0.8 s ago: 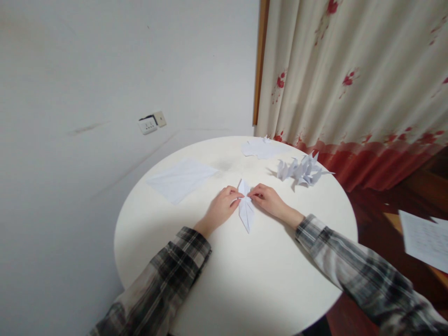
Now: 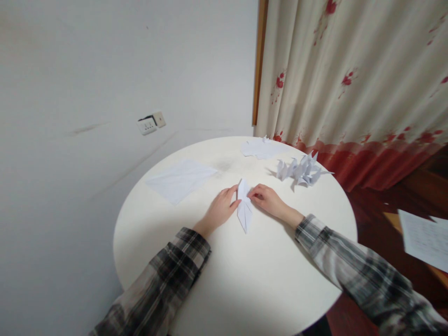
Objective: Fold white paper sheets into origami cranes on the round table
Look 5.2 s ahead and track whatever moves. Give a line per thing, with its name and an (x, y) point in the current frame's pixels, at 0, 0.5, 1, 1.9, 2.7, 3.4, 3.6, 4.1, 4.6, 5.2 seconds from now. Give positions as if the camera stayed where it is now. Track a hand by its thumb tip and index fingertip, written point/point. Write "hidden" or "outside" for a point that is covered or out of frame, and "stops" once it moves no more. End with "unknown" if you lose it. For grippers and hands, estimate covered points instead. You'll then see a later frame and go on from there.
partly folded white paper crane: (244, 203) (242, 204) (240, 200) (244, 200) (245, 199) (243, 199) (242, 198) (242, 198) (243, 196) (245, 194)
left hand: (239, 201)/(241, 188) (239, 200)/(238, 183) (241, 193)/(242, 188) (242, 196)/(239, 188) (240, 193)/(242, 190) (240, 193)/(240, 190) (238, 192)/(239, 190) (237, 192)/(230, 179) (238, 194)/(240, 191) (242, 200)/(241, 193)
right hand: (252, 197)/(248, 198) (252, 199)/(247, 199) (248, 197)/(245, 202) (250, 194)/(251, 201) (250, 194)/(251, 203) (250, 194)/(250, 200) (252, 195)/(249, 189) (251, 198)/(244, 189) stops

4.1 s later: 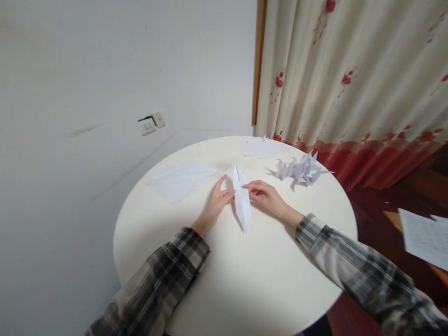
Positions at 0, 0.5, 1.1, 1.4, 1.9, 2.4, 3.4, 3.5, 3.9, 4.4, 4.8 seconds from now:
partly folded white paper crane: (242, 197) (242, 195) (244, 193) (242, 191) (242, 189) (243, 187) stops
left hand: (236, 191)/(229, 177) (237, 193)/(239, 190) (241, 198)/(240, 192) (239, 197)/(239, 193) (241, 197)/(240, 196) (241, 199)/(242, 198) (243, 198)/(240, 197) (243, 198)/(241, 197) (243, 197)/(238, 197) stops
right hand: (250, 196)/(243, 188) (249, 198)/(243, 189) (250, 194)/(244, 188) (249, 197)/(246, 191) (249, 196)/(247, 195) (249, 198)/(244, 198) (248, 196)/(250, 197) (248, 196)/(249, 196) (248, 195)/(251, 196) stops

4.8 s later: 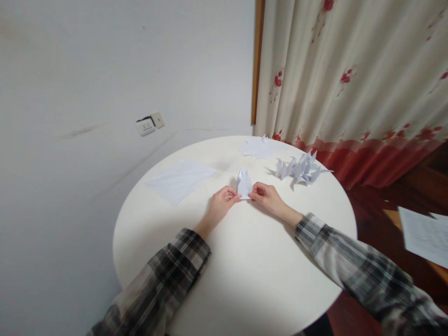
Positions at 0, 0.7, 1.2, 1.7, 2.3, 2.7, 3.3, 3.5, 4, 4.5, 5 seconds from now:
left hand: (243, 197)/(236, 196) (243, 196)/(236, 199) (244, 198)/(237, 196) (235, 198)/(240, 197) stops

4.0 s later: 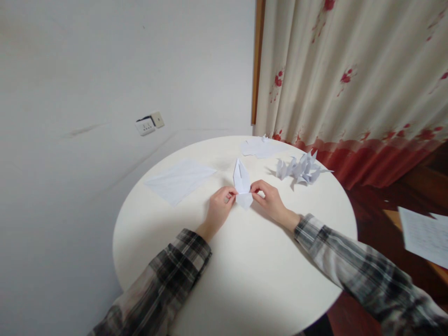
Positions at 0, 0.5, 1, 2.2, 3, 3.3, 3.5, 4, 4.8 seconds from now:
left hand: (233, 195)/(237, 196) (233, 195)/(235, 196) (235, 196)/(236, 197) (242, 195)/(237, 190) (244, 195)/(238, 195) (246, 197)/(244, 202) (246, 199)/(246, 206) (245, 200)/(244, 205) (242, 193)/(241, 198)
right hand: (251, 194)/(252, 195) (250, 194)/(253, 196) (251, 194)/(252, 197) (245, 200)/(253, 200) (247, 196)/(254, 204) (248, 194)/(254, 202) (248, 195)/(254, 202) (246, 198)/(252, 206) (245, 205)/(248, 207)

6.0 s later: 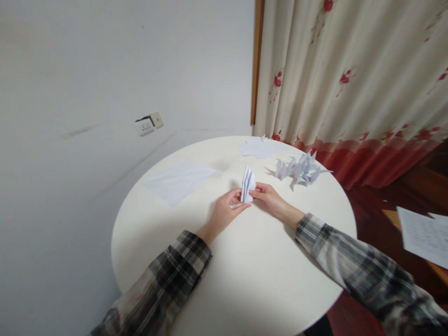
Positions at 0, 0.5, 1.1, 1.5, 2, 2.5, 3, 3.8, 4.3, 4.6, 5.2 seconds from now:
partly folded white paper crane: (248, 187) (248, 187) (256, 189) (255, 189) (251, 191) (247, 196) (246, 203) (245, 213) (244, 215) (244, 214) (247, 196)
left hand: (249, 204)/(246, 194) (248, 206)/(246, 204) (245, 206)/(246, 210) (251, 208)/(248, 212) (247, 203)/(243, 212) (243, 197)/(240, 205) (244, 198)/(244, 203) (241, 194)/(235, 206) (236, 191)/(234, 207) (238, 192)/(235, 204) (244, 197)/(241, 210)
right hand: (249, 193)/(249, 193) (250, 196)/(245, 195) (252, 202)/(248, 196) (251, 203)/(248, 199) (247, 203)/(246, 199) (245, 207)/(242, 202) (245, 203)/(255, 206) (244, 212)/(254, 212) (244, 214)/(253, 214) (243, 212)/(253, 214) (248, 193)/(251, 198)

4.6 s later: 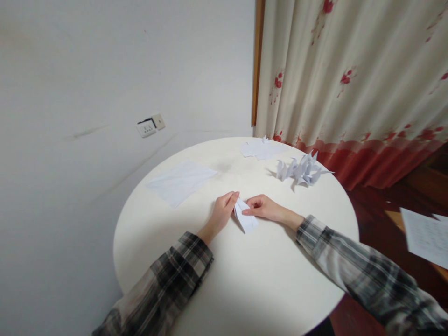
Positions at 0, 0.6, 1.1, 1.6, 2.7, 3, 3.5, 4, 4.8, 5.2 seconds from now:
partly folded white paper crane: (245, 216) (248, 197) (244, 194) (245, 190) (240, 188) (240, 189) (242, 190) (245, 192) stops
left hand: (239, 194)/(235, 206) (244, 198)/(242, 212) (242, 195)/(240, 207) (246, 199)/(243, 208) (240, 194)/(236, 205) (242, 196)/(236, 206) (243, 198)/(239, 208) (246, 202)/(243, 211) (246, 200)/(243, 209) (241, 195)/(242, 205)
right hand: (244, 214)/(254, 215) (248, 195)/(252, 199) (247, 198)/(252, 204) (248, 196)/(253, 201) (251, 189)/(254, 201) (247, 196)/(251, 206) (247, 199)/(252, 207) (246, 205)/(253, 210) (246, 206)/(251, 208) (248, 199)/(249, 205)

